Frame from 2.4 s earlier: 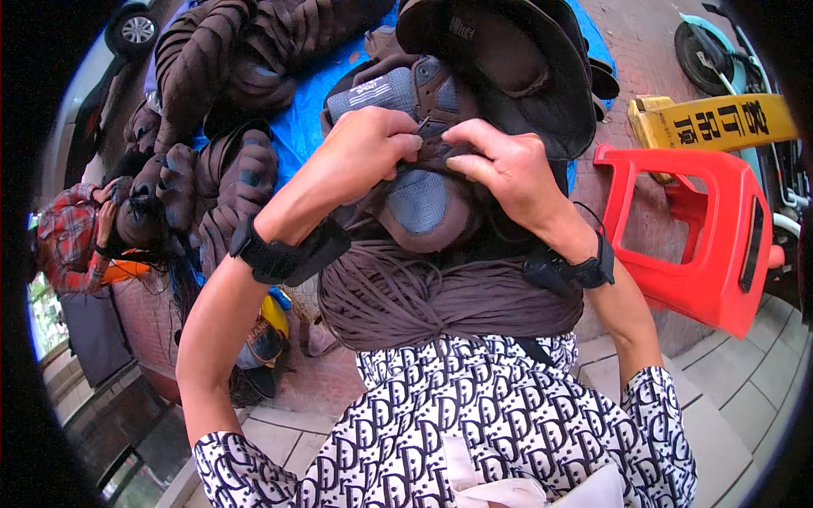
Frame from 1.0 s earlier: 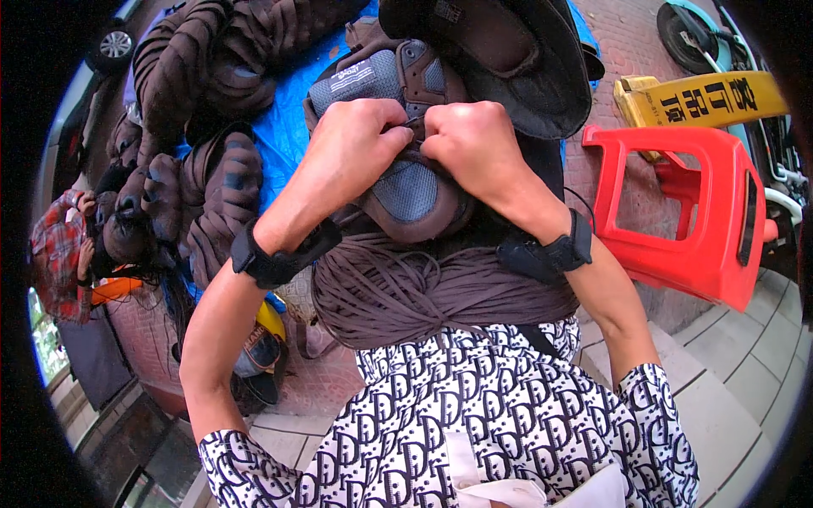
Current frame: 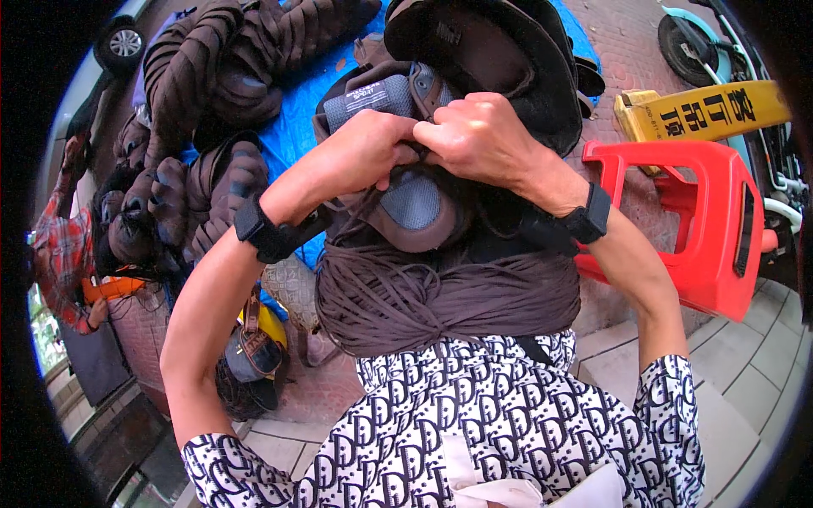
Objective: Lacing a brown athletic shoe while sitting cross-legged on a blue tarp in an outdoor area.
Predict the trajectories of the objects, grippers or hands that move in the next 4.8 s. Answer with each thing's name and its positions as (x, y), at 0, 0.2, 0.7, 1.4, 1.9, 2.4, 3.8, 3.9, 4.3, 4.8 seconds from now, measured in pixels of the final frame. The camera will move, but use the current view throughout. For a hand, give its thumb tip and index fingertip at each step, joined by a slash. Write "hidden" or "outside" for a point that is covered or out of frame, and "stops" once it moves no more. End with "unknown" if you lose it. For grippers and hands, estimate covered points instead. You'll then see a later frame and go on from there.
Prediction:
brown shoe upper with blue-gray mesh: (404, 155) (397, 158) (399, 152) (394, 150) (396, 150) (408, 155) (413, 142) (411, 142) stops
dark brown shoelace: (414, 142) (412, 145) (418, 140) (399, 115) (377, 101) (383, 113) (397, 93) (398, 91) (392, 86) (374, 65)
left hand: (409, 155)/(413, 153) (406, 154)/(407, 155) (405, 151)/(400, 150) (370, 107)/(381, 94) (365, 85)/(391, 75) (387, 121)/(372, 94) (428, 219)/(445, 192) (427, 222)/(444, 197) (423, 143)/(419, 141) (414, 121)/(411, 121)
right hand: (430, 139)/(434, 136) (425, 149)/(437, 134) (428, 153)/(440, 136) (407, 133)/(405, 122) (382, 117)/(374, 104) (389, 121)/(387, 118) unknown

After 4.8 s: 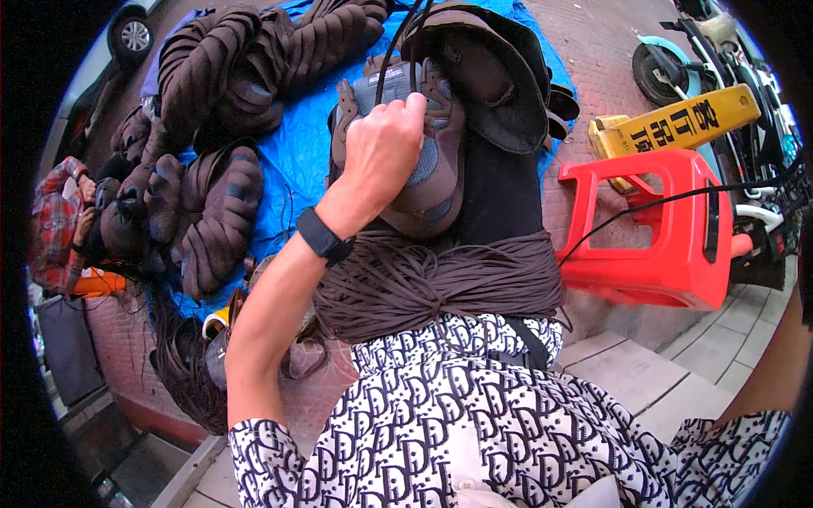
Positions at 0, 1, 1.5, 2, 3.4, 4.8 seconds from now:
brown shoe upper with blue-gray mesh: (406, 142) (403, 142) (401, 139) (401, 139) (380, 141) (384, 137)
dark brown shoelace: (386, 70) (395, 90) (420, 102) (350, 134) (373, 135) (373, 126)
left hand: (415, 125)/(413, 125) (426, 212)/(439, 192) (414, 45)/(420, 25) (223, 149)/(242, 149) (355, 126)/(357, 116) (347, 107)/(348, 96)
right hand: (411, 95)/(416, 97) outside outside unknown

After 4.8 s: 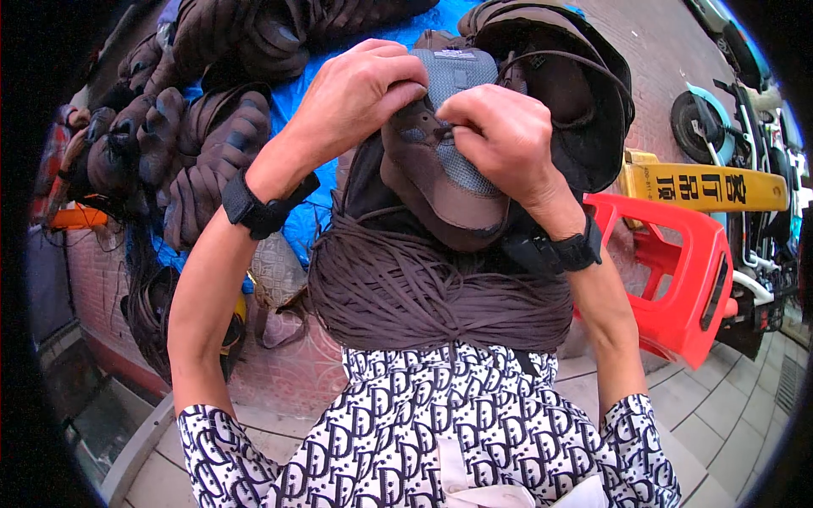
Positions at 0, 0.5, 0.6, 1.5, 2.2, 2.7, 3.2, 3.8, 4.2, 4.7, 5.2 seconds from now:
brown shoe upper with blue-gray mesh: (447, 140) (439, 129) (445, 131) (461, 136) (465, 145) (461, 146) (453, 134) (467, 133) stops
dark brown shoelace: (438, 124) (408, 104) (395, 95) (491, 84) (483, 137) (490, 102) (470, 93) (516, 97) (430, 92) (339, 119) (433, 112)
left hand: (410, 91)/(415, 80) (367, 77)/(372, 77) (369, 90)/(372, 87) (464, 140)/(467, 135) (465, 150)/(470, 133) (471, 152)/(472, 141) (469, 187)/(473, 171) (474, 202)/(485, 160) (202, 100)/(237, 97) (111, 160)/(127, 147) (113, 154)/(123, 141)
right hand: (463, 119)/(454, 116) (447, 133)/(443, 119) (495, 98)/(495, 92) (504, 81)/(504, 80) (489, 136)/(476, 117) (523, 88)/(517, 82) (454, 15)/(461, 19) (514, 48)/(499, 25) outside (410, 83)/(404, 75) (649, 52)/(620, 20)

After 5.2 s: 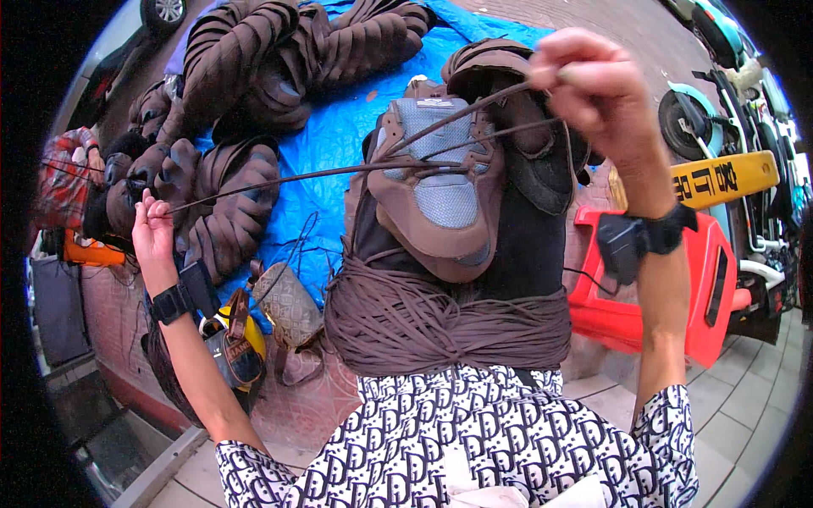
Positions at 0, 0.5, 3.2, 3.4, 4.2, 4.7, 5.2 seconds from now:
brown shoe upper with blue-gray mesh: (440, 178) (440, 178) (425, 189) (425, 188) (425, 185) (419, 186) (417, 189)
dark brown shoelace: (413, 163) (433, 159) (406, 186) (407, 186) (429, 183) (399, 180) (415, 179)
left hand: (137, 200)/(146, 189) (138, 227)/(145, 220) (390, 182)/(387, 176) (390, 190)/(389, 183) (383, 188)/(388, 173) (372, 191)/(382, 167) (387, 188)/(373, 177)
right hand: (579, 76)/(548, 54) (637, 117)/(630, 116) (427, 168)/(413, 162) (423, 169)/(410, 163) (460, 195)/(439, 168) (407, 171)/(397, 165) (416, 164)/(414, 151)

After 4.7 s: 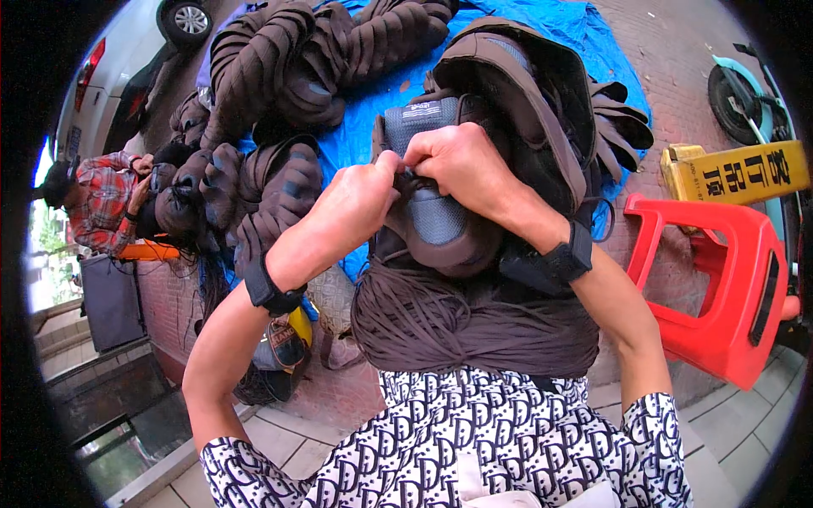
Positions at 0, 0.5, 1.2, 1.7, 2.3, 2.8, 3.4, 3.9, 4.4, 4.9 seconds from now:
brown shoe upper with blue-gray mesh: (432, 183) (434, 185) (439, 182) (444, 182) (444, 184) (445, 182) (442, 181) (437, 182) (451, 192) (426, 163)
dark brown shoelace: (413, 178) (428, 176) (448, 183) (461, 176) (456, 174) (459, 171) (459, 170) (448, 173) (437, 213) (412, 137)
left hand: (389, 190)/(395, 166) (403, 185)/(390, 175) (416, 186)/(416, 179) (440, 157)/(439, 153) (445, 162)/(449, 164) (445, 159)/(453, 153) (447, 168)/(452, 168) (427, 177)/(430, 179) (426, 220)/(435, 215) (167, 246)/(163, 228)
right hand: (418, 169)/(409, 163) (424, 161)/(422, 149) (472, 187)/(473, 144) (480, 167)/(485, 163) (473, 171)/(478, 169) (468, 170)/(470, 157) (475, 155)/(472, 140) (472, 173)/(467, 147) (423, 204)/(410, 195) (729, 170)/(721, 170)

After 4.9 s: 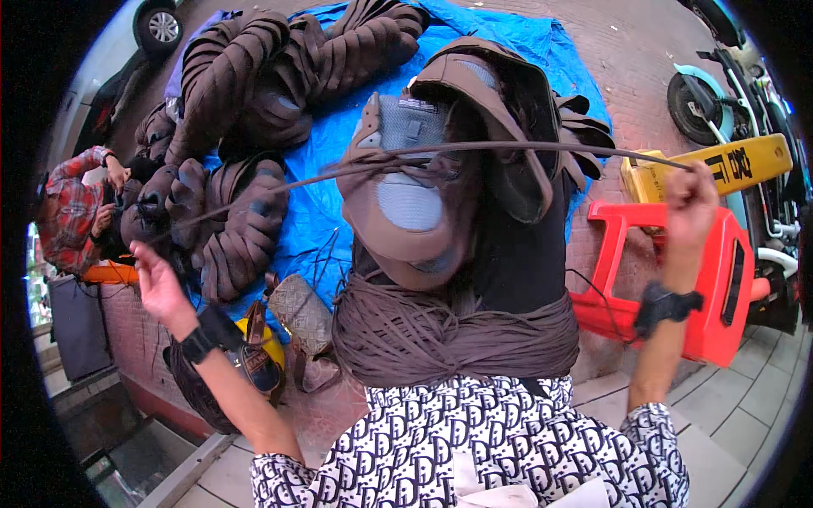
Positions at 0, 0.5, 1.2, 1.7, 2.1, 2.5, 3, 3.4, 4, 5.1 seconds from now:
brown shoe upper with blue-gray mesh: (409, 180) (409, 180) (409, 180) (409, 180) (413, 179) (420, 196) (410, 203) (417, 199) (416, 201) (413, 205)
dark brown shoelace: (404, 155) (398, 174) (409, 150) (406, 160) (422, 156) (444, 169) (433, 178) (415, 183) (411, 193) (409, 184)
left hand: (139, 266)/(135, 247) (115, 205)/(118, 194) (89, 181)/(92, 183) (124, 182)/(130, 176) (383, 139)/(386, 131) (404, 194)/(409, 185) (402, 178)/(402, 171) (386, 151)/(388, 147) (377, 202)/(375, 196) (394, 205)/(392, 201)
right hand: (690, 174)/(683, 174) (785, 200)/(782, 180) (722, 171)/(717, 169) (705, 170)/(698, 170) (437, 203)/(433, 206) (547, 128)/(539, 136) (505, 145)/(506, 156) (466, 191)/(463, 194) (440, 170)/(433, 164) (412, 187)/(403, 188)

